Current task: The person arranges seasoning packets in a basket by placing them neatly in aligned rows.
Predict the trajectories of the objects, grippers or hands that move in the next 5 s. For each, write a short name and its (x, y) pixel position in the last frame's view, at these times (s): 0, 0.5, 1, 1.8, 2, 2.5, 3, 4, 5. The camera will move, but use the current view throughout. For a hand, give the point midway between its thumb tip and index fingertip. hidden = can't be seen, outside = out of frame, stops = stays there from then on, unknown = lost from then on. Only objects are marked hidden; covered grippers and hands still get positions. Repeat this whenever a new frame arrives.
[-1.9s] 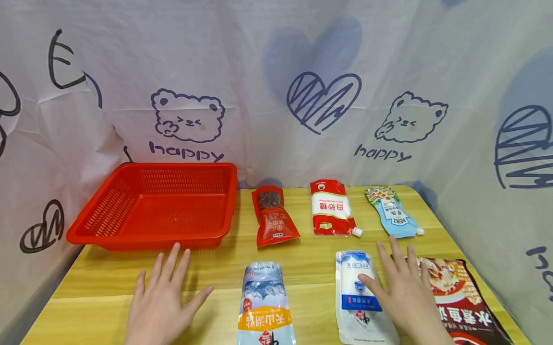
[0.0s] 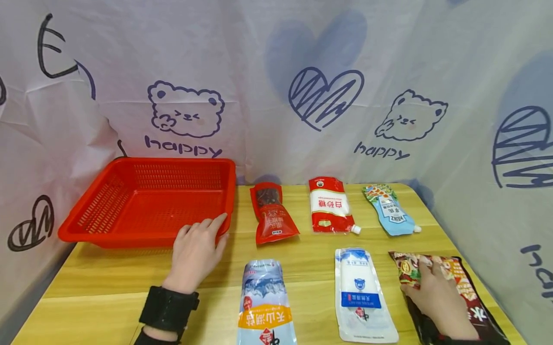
dark red fish seasoning packet: (449, 296) (449, 296) (450, 294) (435, 277) (428, 265) (387, 231) (346, 213) (299, 214) (276, 223)
left hand: (227, 223) (227, 222) (227, 222) (228, 222) (228, 222) (228, 221) (227, 221) (240, 209) (246, 214)
right hand: (403, 272) (405, 271) (413, 267) (409, 251) (403, 240) (366, 218) (331, 201) (287, 210) (257, 232)

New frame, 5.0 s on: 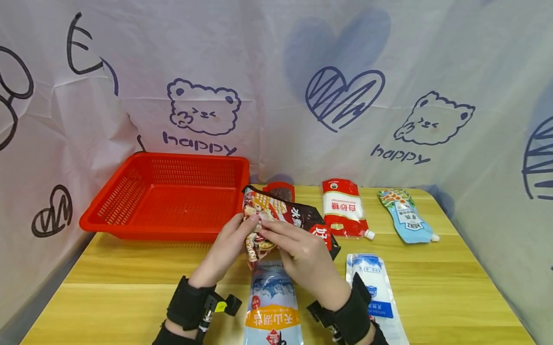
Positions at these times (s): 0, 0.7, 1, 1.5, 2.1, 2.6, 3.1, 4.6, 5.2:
dark red fish seasoning packet: (288, 225) (269, 214) (267, 208) (269, 202) (275, 202) (284, 202) (292, 205) (296, 197) (296, 206)
left hand: (258, 213) (238, 202) (233, 199) (232, 199) (239, 201) (243, 203) (245, 210) (245, 207) (250, 209)
right hand: (268, 233) (285, 218) (313, 195) (308, 200) (302, 206) (312, 204) (317, 205) (299, 204) (305, 210)

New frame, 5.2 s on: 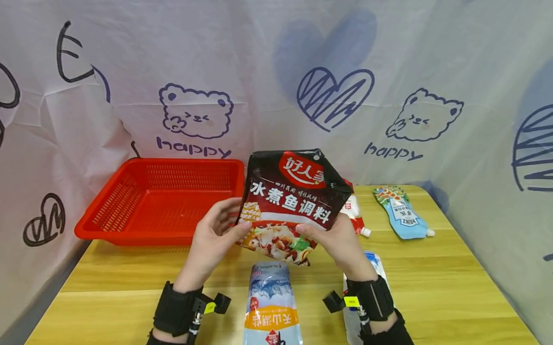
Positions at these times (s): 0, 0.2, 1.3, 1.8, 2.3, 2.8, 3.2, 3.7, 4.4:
dark red fish seasoning packet: (290, 206) (284, 213) (263, 205) (267, 222) (267, 242) (260, 232) (237, 207) (182, 169) (146, 165)
left hand: (245, 210) (252, 213) (246, 211) (229, 204) (248, 229) (245, 217) (222, 193) (168, 154) (138, 150)
right hand: (299, 210) (295, 214) (286, 219) (294, 224) (291, 237) (287, 220) (283, 198) (258, 198) (236, 207)

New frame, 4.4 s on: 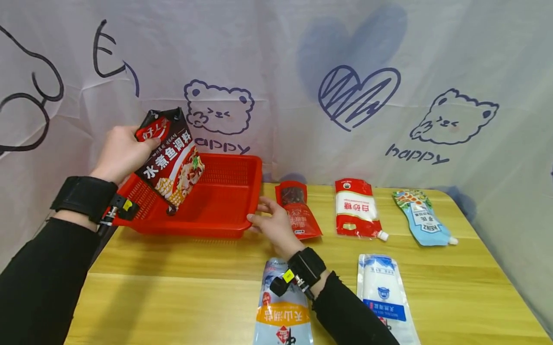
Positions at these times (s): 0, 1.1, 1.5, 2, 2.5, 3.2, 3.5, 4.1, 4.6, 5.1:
dark red fish seasoning packet: (169, 159) (143, 180) (139, 180) stops
left hand: (162, 144) (128, 166) (122, 154) (159, 149) (215, 196) (238, 225) stops
right hand: (253, 203) (252, 204) (253, 203) (252, 204) (253, 204) (253, 204) (260, 203) (329, 186) (365, 186) (358, 198)

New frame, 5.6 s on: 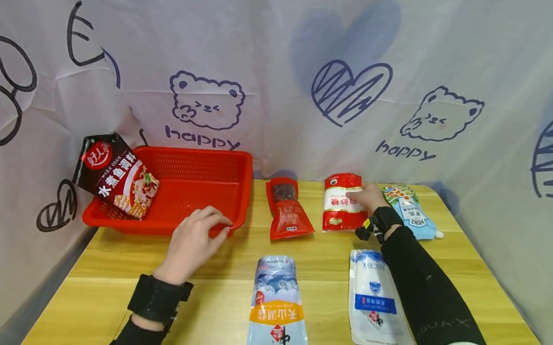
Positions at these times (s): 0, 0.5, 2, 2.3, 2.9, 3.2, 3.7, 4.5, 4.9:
red and white sugar pouch: (345, 201) (346, 200) (327, 212) (318, 215) (315, 217) (310, 223) (299, 234) (292, 226) (286, 212)
left hand: (230, 224) (230, 224) (231, 226) (231, 226) (244, 201) (260, 197) (274, 207) (266, 203) (256, 196)
right hand: (346, 191) (350, 184) (338, 191) (329, 196) (328, 197) (322, 200) (310, 207) stops

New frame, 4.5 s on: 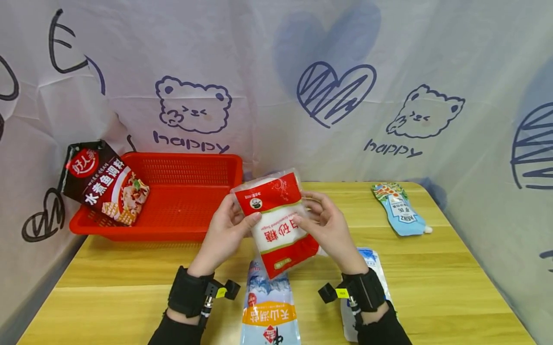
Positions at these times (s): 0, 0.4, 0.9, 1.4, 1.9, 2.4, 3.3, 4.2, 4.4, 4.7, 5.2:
red and white sugar pouch: (278, 226) (272, 212) (269, 203) (270, 202) (279, 213) (276, 229) (276, 211) (283, 209) (284, 215) stops
left hand: (255, 204) (244, 197) (238, 193) (238, 192) (238, 197) (249, 210) (244, 200) (247, 202) (252, 206) (255, 216) (251, 212)
right hand: (296, 204) (297, 207) (297, 204) (298, 205) (307, 211) (305, 218) (303, 201) (310, 203) stops

